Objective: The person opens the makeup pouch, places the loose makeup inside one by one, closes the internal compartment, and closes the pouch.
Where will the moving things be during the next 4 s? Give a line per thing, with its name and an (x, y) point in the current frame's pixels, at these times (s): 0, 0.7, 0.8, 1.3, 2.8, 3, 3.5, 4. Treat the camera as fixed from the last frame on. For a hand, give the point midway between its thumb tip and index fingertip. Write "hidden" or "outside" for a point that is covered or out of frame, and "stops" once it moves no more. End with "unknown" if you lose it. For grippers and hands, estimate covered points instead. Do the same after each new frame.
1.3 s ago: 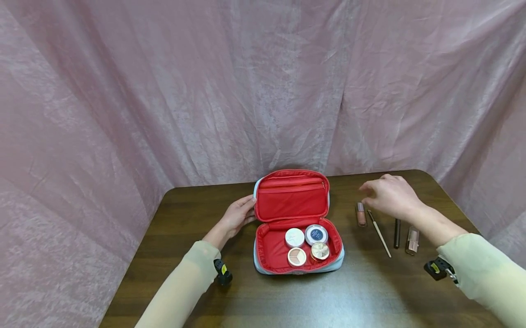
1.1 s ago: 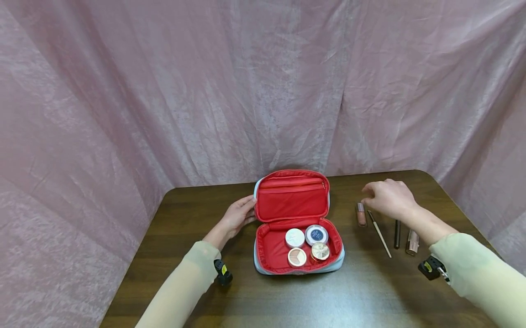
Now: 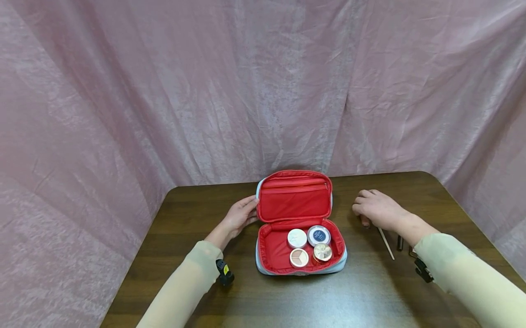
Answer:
pink lip gloss tube with silver cap: (364, 220) (358, 214) (357, 205) (354, 193) (274, 242) (273, 246) (272, 251) (269, 253)
right hand: (362, 214) (355, 212) (354, 207) (350, 194) (274, 241) (272, 244) (270, 250) (272, 245)

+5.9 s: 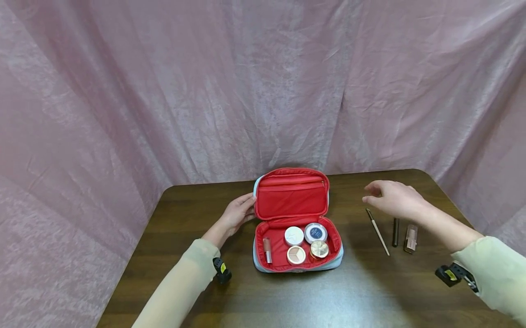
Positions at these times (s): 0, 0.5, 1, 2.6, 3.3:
clear rectangular lipstick with rose-gold base: (410, 239) (410, 239) (411, 241) (416, 217) (369, 202)
right hand: (359, 194) (399, 209) (408, 235) (411, 214) (365, 199)

